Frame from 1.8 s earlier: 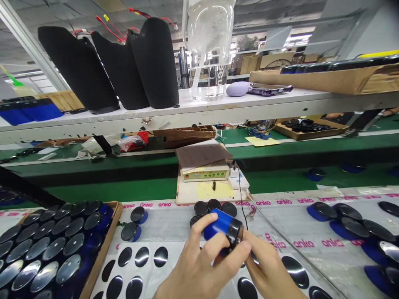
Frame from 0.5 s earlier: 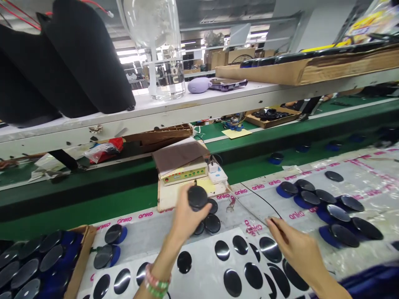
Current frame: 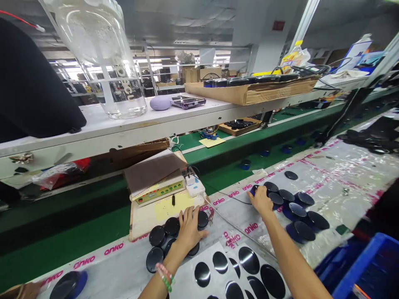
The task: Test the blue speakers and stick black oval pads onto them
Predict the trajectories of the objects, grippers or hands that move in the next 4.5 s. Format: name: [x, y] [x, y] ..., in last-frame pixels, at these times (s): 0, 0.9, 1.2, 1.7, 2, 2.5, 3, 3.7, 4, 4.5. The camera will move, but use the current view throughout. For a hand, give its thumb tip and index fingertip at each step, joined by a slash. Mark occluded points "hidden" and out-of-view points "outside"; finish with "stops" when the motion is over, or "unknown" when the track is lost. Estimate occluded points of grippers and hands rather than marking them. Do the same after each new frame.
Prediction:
black test cable with plug: [234, 198] [198, 227] [188, 247] [198, 237] [181, 217] [197, 230] [241, 211] [209, 213] [204, 210] [203, 204]
blue speaker with black top: [256, 192] [164, 269] [159, 278] [155, 285] [173, 285] [186, 279] [183, 239] [208, 238] stops
blue speaker with black top: [155, 259] [155, 259] [155, 259] [155, 259] [155, 259] [155, 259] [155, 259] [156, 259] [153, 268] [153, 267]
blue speaker with black top: [170, 247] hidden hidden hidden hidden hidden hidden [169, 253] [170, 257] [172, 256]
left hand: [205, 232]/[201, 209] [145, 235]/[179, 233] [142, 252]/[168, 239] outside/[149, 251] outside outside/[182, 293] [196, 247]/[186, 223] [159, 270]/[150, 249] [157, 280]/[148, 254] [155, 233]/[151, 226]
right hand: [251, 190]/[256, 187] [206, 245]/[207, 260] [178, 291]/outside [187, 280]/outside [193, 274]/[188, 285] [201, 275]/[200, 288] [254, 243]/[254, 239] [176, 260]/[172, 250] [174, 263]/[172, 258] [164, 234]/[166, 225]

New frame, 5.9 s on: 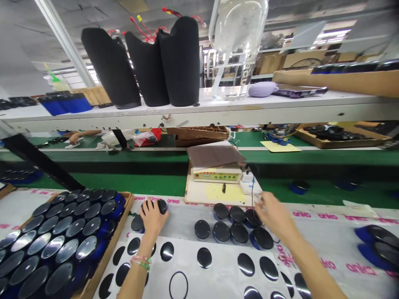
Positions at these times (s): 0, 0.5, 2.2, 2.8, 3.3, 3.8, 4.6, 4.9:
black test cable with plug: [252, 189] [263, 202] [269, 233] [270, 215] [271, 206] [277, 212] [272, 211] [266, 188]
blue speaker with black top: [221, 211] [219, 206] [168, 221] [158, 225] stops
blue speaker with black top: [237, 214] [237, 214] [237, 214] [237, 214] [218, 210] [242, 213] stops
blue speaker with black top: [300, 187] [300, 187] [300, 187] [300, 187] [300, 187] [300, 187] [282, 182] [283, 191]
left hand: [169, 208]/[163, 198] [215, 224]/[209, 205] [175, 224]/[167, 211] [145, 215]/[141, 211] [221, 213]/[216, 202] [226, 223]/[224, 215] [220, 210]/[212, 200] [251, 221]/[243, 201]
right hand: [256, 202]/[256, 203] [215, 209]/[216, 204] [276, 200]/[272, 199] unknown

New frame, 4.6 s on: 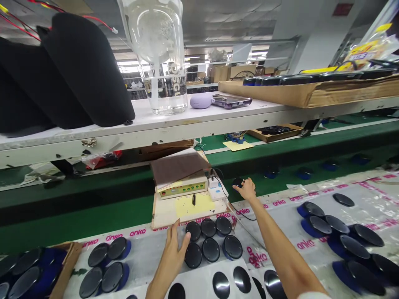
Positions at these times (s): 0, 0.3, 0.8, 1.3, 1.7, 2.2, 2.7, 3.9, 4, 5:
black test cable with plug: [237, 211] [226, 194] [222, 215] [230, 241] [219, 215] [218, 217] [263, 224] [232, 216] [232, 216] [238, 216]
blue speaker with black top: [193, 230] [193, 230] [193, 230] [193, 230] [193, 230] [193, 230] [193, 230] [189, 229] [191, 227] [135, 244]
blue speaker with black top: [239, 183] [235, 199] [187, 274] [187, 293] [202, 289] [205, 288] [172, 225] [174, 237] stops
left hand: [186, 231]/[179, 219] [211, 243]/[203, 218] [181, 255]/[195, 232] outside/[197, 244] outside/[222, 291] outside/[218, 277] [178, 231]/[172, 211] [200, 274]/[191, 247] [185, 256]/[184, 244] [141, 251]/[138, 233]
right hand: [238, 181]/[241, 178] [234, 199]/[241, 203] [215, 262]/[221, 282] [217, 279]/[226, 298] [225, 284]/[213, 280] [222, 295]/outside [279, 257]/[276, 254] [187, 236]/[188, 229] [187, 235]/[189, 226] [242, 223]/[247, 219]

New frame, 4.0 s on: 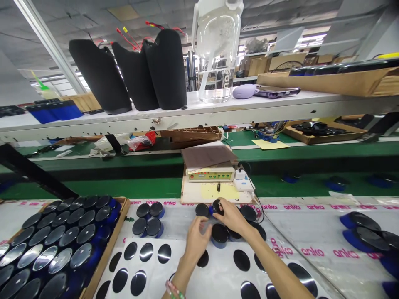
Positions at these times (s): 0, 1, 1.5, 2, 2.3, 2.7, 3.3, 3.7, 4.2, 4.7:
black test cable with plug: [260, 203] [268, 203] [263, 210] [248, 193] [261, 207] [251, 193] [279, 218] [264, 205] [269, 211] [269, 207]
blue speaker with black top: [233, 209] [233, 209] [233, 209] [233, 211] [231, 209] [232, 217] [172, 226] stops
blue speaker with black top: [218, 207] [169, 209] stops
blue speaker with black top: [202, 211] [202, 211] [215, 210] [218, 209] [215, 212] [215, 213] [215, 213] [215, 214] [231, 212] [231, 212]
blue speaker with black top: [290, 177] [290, 177] [290, 177] [290, 177] [290, 177] [290, 177] [290, 177] [290, 177] [290, 177] [274, 162]
left hand: [211, 226]/[211, 218] [174, 215]/[172, 202] [216, 219]/[213, 200] [221, 219]/[216, 199] [219, 220]/[214, 203] [238, 229]/[230, 201] [176, 230]/[172, 216] [219, 224]/[206, 207] [233, 217]/[225, 204] [210, 210]/[211, 211]
right hand: [214, 211]/[215, 205] [272, 209]/[278, 208] [239, 240]/[225, 228] [235, 215]/[233, 210] [226, 211]/[230, 209] [229, 209]/[229, 205] [296, 208]/[303, 215] [259, 224]/[262, 223] [267, 198]/[268, 197] [273, 173]/[278, 178]

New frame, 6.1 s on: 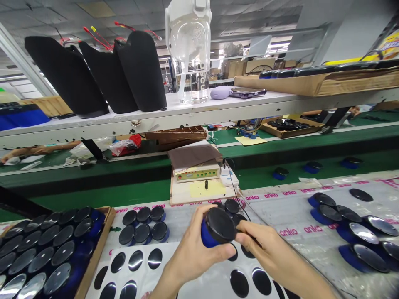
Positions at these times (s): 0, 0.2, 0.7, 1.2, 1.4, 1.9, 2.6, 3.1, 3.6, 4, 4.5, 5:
black test cable with plug: [239, 199] [238, 198] [233, 192] [259, 207] [262, 200] [245, 202] [236, 190] [238, 189] [234, 180] [238, 188] [230, 182] [239, 192]
blue speaker with black top: [225, 226] [225, 226] [225, 226] [225, 226] [225, 226] [225, 226] [225, 224] [226, 222] [227, 221] [228, 222] [235, 212] [225, 216]
blue speaker with black top: [218, 206] [218, 206] [218, 206] [218, 206] [218, 206] [218, 206] [221, 208] [220, 204] [224, 200] stops
blue speaker with black top: [218, 228] [224, 226] [226, 233] [193, 201] [196, 204] [205, 210] hidden hidden [203, 203] stops
left hand: [233, 249]/[219, 211] [231, 246]/[220, 207] [220, 249]/[230, 238] [199, 212]/[195, 191] [202, 208]/[197, 196] [215, 247]/[209, 213] [222, 217]/[222, 201] [221, 208]/[220, 198] [227, 205]/[226, 196] [235, 234]/[229, 214] [236, 222]/[235, 197] [220, 224]/[219, 202]
right hand: [235, 233]/[242, 245] [239, 233]/[230, 235] [239, 243]/[236, 253] [255, 232]/[251, 228] [266, 220]/[272, 230] [238, 230]/[239, 225] [228, 235]/[226, 227] [233, 217]/[236, 219] [232, 202]/[236, 200] [243, 223]/[245, 221] [237, 213]/[236, 201] unknown

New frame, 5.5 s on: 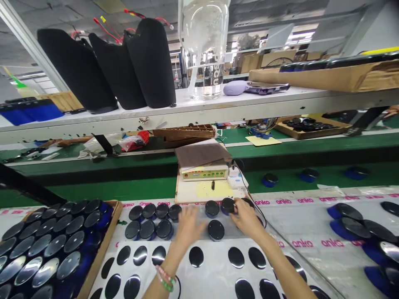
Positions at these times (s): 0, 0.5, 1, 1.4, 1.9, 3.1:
black test cable with plug: [257, 206] [243, 178] [245, 190] [246, 191] [255, 198] hidden
blue speaker with black top: [216, 230] [237, 230] stops
blue speaker with black top: [228, 205] [235, 197] [231, 227] [197, 230] [181, 229] [181, 229]
blue speaker with black top: [270, 179] [270, 179] [270, 179] [270, 179] [270, 179] [232, 206]
left hand: [200, 225]/[198, 210] [244, 244]/[233, 213] [236, 241]/[230, 213] [202, 236]/[196, 216] [215, 213]/[209, 202] [232, 204]/[228, 193]
right hand: [233, 211]/[234, 207] [233, 197]/[236, 189] [228, 224]/[230, 219] [253, 214]/[261, 222] [258, 218]/[266, 225] unknown

